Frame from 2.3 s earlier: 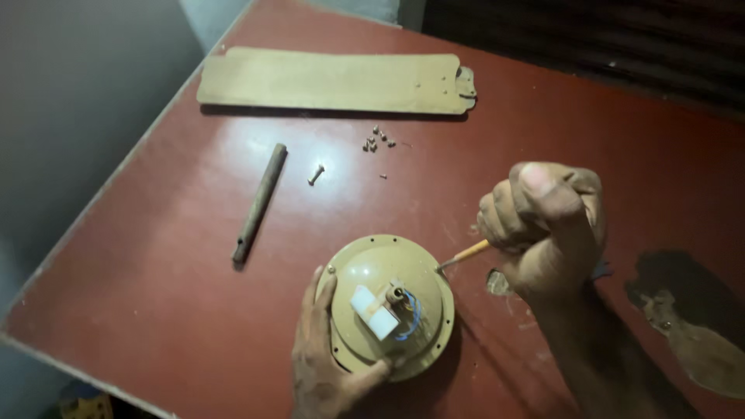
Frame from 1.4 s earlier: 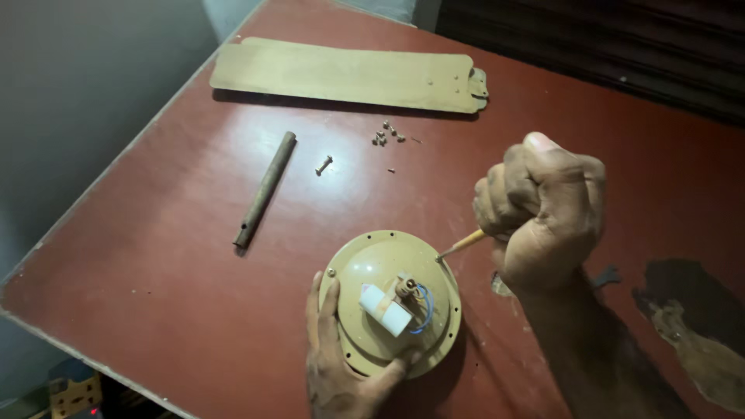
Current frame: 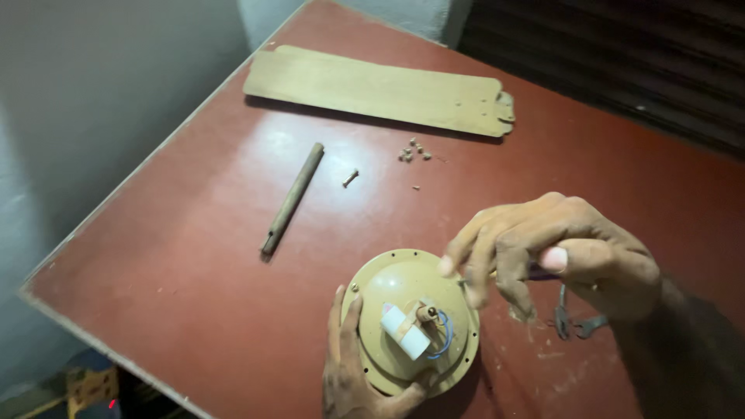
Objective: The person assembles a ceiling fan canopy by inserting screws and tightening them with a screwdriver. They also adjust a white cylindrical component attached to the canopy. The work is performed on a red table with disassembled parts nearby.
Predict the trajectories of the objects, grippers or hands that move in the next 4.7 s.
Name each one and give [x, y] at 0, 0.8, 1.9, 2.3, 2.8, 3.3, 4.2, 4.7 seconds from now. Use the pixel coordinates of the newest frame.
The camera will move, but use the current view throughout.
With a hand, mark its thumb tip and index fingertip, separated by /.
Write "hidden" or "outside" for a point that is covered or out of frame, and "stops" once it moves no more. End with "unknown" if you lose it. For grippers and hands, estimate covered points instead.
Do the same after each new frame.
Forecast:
beige round fan motor housing with white capacitor: [410, 322] [416, 319] [423, 322] [419, 323] [417, 326] [420, 324] [423, 327] [432, 327]
orange screwdriver with purple cap: [503, 275] [550, 217] [527, 237] [526, 244] [527, 253] [541, 283] [546, 393] [527, 381]
left hand: [427, 380]/[351, 292] [426, 362]/[355, 300] [449, 381]/[356, 296] [445, 379]/[352, 297] [444, 380]/[353, 297] [440, 371]/[353, 295] [359, 335]/[351, 299] [375, 342]/[360, 310]
right hand: [555, 258]/[543, 303] [610, 186]/[604, 237] [593, 144]/[615, 187] [602, 158]/[625, 201] [608, 170]/[613, 223] [581, 217]/[615, 259] [482, 326]/[474, 339] [491, 309]/[477, 329]

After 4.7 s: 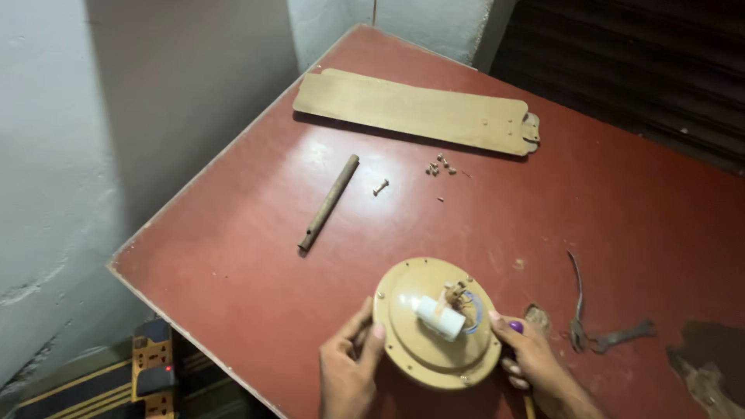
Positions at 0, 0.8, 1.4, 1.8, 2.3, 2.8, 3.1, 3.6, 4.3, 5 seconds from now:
beige round fan motor housing with white capacitor: [436, 322] [477, 325] [484, 283] [489, 272] [485, 263] [486, 260] [480, 254] [451, 272] [462, 280] [457, 259]
orange screwdriver with purple cap: [524, 384] [559, 389] [556, 373] [557, 294] [565, 297] [554, 287] [546, 279] [531, 297] [569, 321] [536, 285]
left hand: [383, 325]/[373, 299] [459, 362]/[413, 302] [493, 306]/[465, 240] [498, 303]/[470, 243] [495, 278]/[486, 243] [498, 265]/[488, 242] [491, 263]/[481, 243] [419, 275]/[419, 256] [462, 320]/[453, 277] [466, 279]/[457, 247]
right hand: [495, 314]/[481, 332] [523, 311]/[508, 330] [530, 288]/[516, 325] [533, 262]/[525, 295] [512, 280]/[516, 245] [506, 269]/[515, 250] [501, 265]/[512, 250] [473, 306]/[492, 249] [490, 318]/[502, 259] [486, 280]/[496, 258]

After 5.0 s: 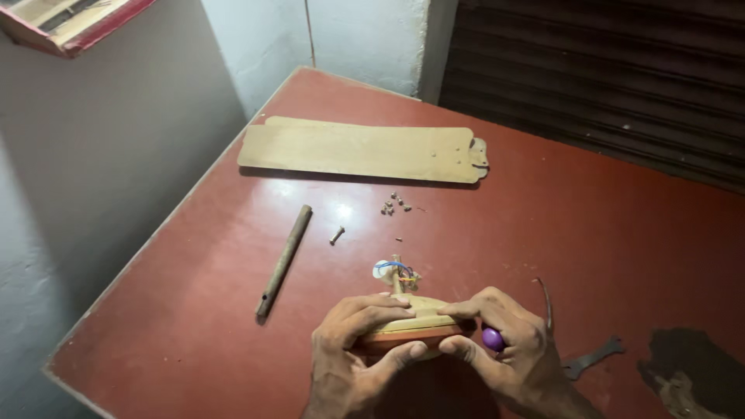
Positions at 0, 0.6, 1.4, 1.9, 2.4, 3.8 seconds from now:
beige round fan motor housing with white capacitor: [411, 324] [388, 330] [421, 333] [430, 346] stops
orange screwdriver with purple cap: [495, 340] [470, 345] [534, 362] [546, 389] [554, 406] outside
dark metal pliers: [547, 314] [547, 314] [581, 358] [590, 360] stops
flat dark wrench: [594, 357] [594, 357] [624, 340] [640, 338] stops
left hand: [421, 349]/[408, 312] [370, 357]/[368, 327] [399, 397]/[390, 361] [402, 401]/[399, 386] [397, 401]/[396, 392] [390, 389]/[359, 335]
right hand: [444, 342]/[452, 313] [416, 365]/[426, 311] [494, 345]/[464, 311] [498, 368]/[482, 341] [503, 376]/[482, 350] [466, 416]/[485, 351]

